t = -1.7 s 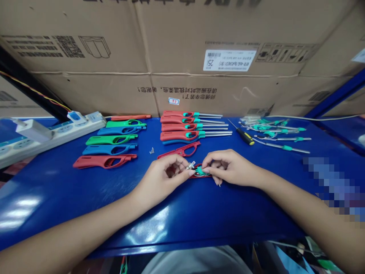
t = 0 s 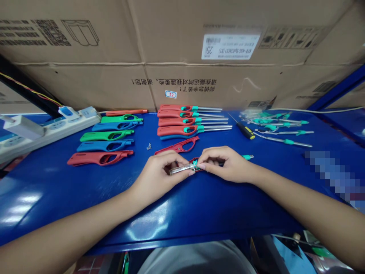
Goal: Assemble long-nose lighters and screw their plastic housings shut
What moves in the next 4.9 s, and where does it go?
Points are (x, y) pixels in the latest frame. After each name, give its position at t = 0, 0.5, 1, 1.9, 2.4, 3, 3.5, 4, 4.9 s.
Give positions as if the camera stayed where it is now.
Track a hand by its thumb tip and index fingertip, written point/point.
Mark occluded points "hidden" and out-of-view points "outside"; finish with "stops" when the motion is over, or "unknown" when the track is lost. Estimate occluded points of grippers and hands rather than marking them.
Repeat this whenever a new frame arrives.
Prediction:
left hand: (194, 172)/(190, 169) (195, 172)/(191, 170) (192, 170)/(194, 166) (194, 170)/(195, 166) (194, 169)/(195, 165) (194, 171)/(194, 167) (196, 172)/(196, 167) (187, 171)/(187, 167) (185, 172)/(188, 170)
right hand: (199, 166)/(199, 169) (198, 168)/(197, 171) (200, 163)/(200, 166) (199, 163)/(201, 166) (199, 164)/(202, 167) (198, 163)/(202, 165) (197, 162)/(202, 166) (202, 156)/(200, 158) (203, 175)/(188, 171)

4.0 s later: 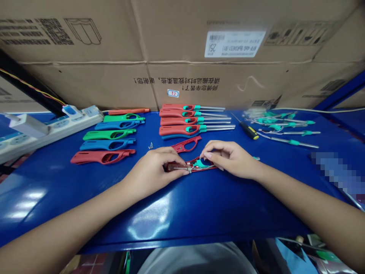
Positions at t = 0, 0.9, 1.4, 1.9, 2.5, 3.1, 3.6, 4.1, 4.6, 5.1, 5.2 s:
left hand: (188, 171)/(189, 167) (186, 172)/(190, 170) (187, 171)/(187, 171) (186, 171)/(190, 170) (191, 179)/(203, 170) (192, 179)/(203, 170) (192, 178)/(204, 170) (191, 180)/(203, 170) (191, 179)/(203, 170) (185, 167)/(191, 160) (177, 158)/(182, 153)
right hand: (204, 156)/(202, 158) (206, 175)/(190, 171) (206, 176)/(191, 170) (207, 166)/(206, 165) (209, 164)/(205, 165) (210, 163)/(208, 165) (212, 163)/(211, 163) (214, 165)/(208, 165) (208, 165)/(208, 167) (212, 165)/(209, 168) (212, 164)/(208, 166)

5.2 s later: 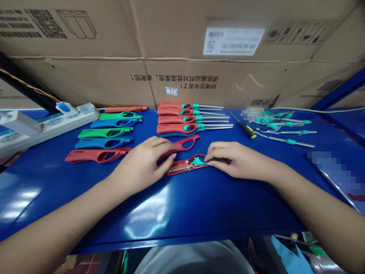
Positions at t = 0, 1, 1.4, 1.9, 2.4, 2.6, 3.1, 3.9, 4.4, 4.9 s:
red lighter housing cover: (179, 146) (186, 150) (190, 153) (191, 156) (191, 161) (191, 162) (191, 162) (191, 162) (191, 156) (191, 158)
left hand: (175, 157)/(179, 151) (174, 154)/(178, 150) (182, 162)/(184, 150) (183, 168)/(184, 154) (185, 171)/(184, 159) (185, 173)/(185, 161) (184, 172)/(185, 161) (182, 172)/(185, 160) (182, 165)/(182, 157) (186, 168)/(184, 164)
right hand: (210, 163)/(206, 165) (210, 157)/(200, 136) (208, 157)/(205, 148) (211, 161)/(214, 155) (214, 164)/(214, 161) stops

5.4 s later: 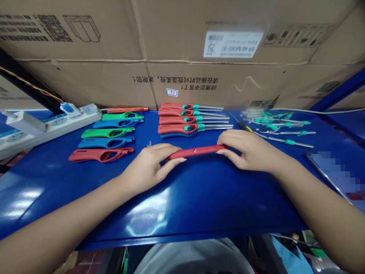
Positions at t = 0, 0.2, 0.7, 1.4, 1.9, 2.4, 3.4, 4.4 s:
red lighter body with long metal nozzle: (196, 152) (195, 152) (196, 155) (194, 163) (194, 155) (193, 167) (193, 167) (188, 165)
red lighter housing cover: (195, 150) (195, 149) (196, 157) (194, 164) (193, 156) (193, 169) (193, 169) (188, 167)
left hand: (184, 162)/(185, 155) (183, 162)/(185, 155) (188, 169)/(189, 148) (190, 172)/(191, 163) (185, 163)/(186, 154) (192, 175)/(193, 164) (190, 174)/(193, 165) (184, 172)/(178, 172)
right hand: (219, 152)/(220, 152) (218, 152)/(218, 150) (218, 148)/(222, 154) (212, 163)/(202, 161) (219, 153)/(214, 153) (201, 169)/(199, 163) (204, 168)/(196, 158) (209, 163)/(208, 163)

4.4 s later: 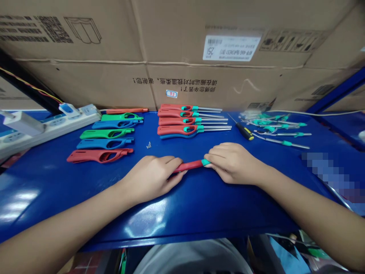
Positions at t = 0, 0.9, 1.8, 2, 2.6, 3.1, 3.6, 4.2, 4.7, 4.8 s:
red lighter body with long metal nozzle: (187, 166) (192, 158) (194, 160) (193, 165) (187, 168) (188, 169) (199, 168) (202, 167) stops
red lighter housing cover: (187, 167) (192, 160) (194, 163) (193, 167) (188, 170) (189, 172) (199, 170) (202, 170) stops
green nozzle collar: (205, 163) (220, 152) (221, 155) hidden hidden hidden (224, 161) stops
black and yellow screwdriver: (244, 130) (244, 130) (251, 108) (199, 143) (174, 148) (173, 148) (211, 124) (218, 134) stops
small silver screw: hidden hidden hidden hidden (144, 148) (144, 149) (171, 144) (183, 160) stops
left hand: (183, 173)/(177, 173) (182, 166)/(185, 154) (180, 168)/(186, 156) (182, 173)/(188, 162) (181, 176)/(183, 171) (182, 179)/(185, 171) (187, 179)/(191, 165) (187, 165)/(188, 165) stops
right hand: (208, 164)/(207, 164) (220, 152)/(223, 146) (252, 111)/(245, 106) (208, 136)/(199, 136) (179, 143)/(174, 146) (179, 145)/(174, 146) (230, 107)/(220, 118) (230, 110)/(222, 127) stops

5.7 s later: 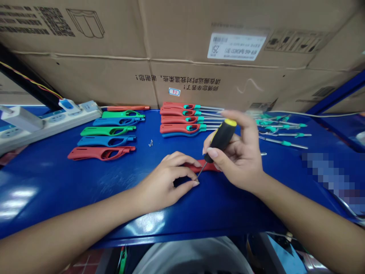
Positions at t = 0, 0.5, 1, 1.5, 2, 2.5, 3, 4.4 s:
black and yellow screwdriver: (217, 145) (222, 137) (219, 142) (215, 143) (191, 145) (205, 146) (203, 140) (211, 138)
small silver screw: (196, 179) (191, 167) (193, 169) (193, 168) (191, 171) (194, 171) stops
left hand: (197, 182)/(200, 184) (192, 177)/(198, 160) (193, 179)/(199, 163) (194, 180)/(198, 169) (194, 180)/(197, 173) (194, 180)/(198, 170) (194, 180)/(197, 173) (195, 180)/(199, 170)
right hand: (206, 154)/(217, 116) (215, 141)/(234, 100) (207, 152)/(230, 107) (202, 158)/(218, 119) (194, 156)/(177, 128) (194, 158)/(194, 123) (209, 140)/(193, 116) (222, 126)/(204, 117)

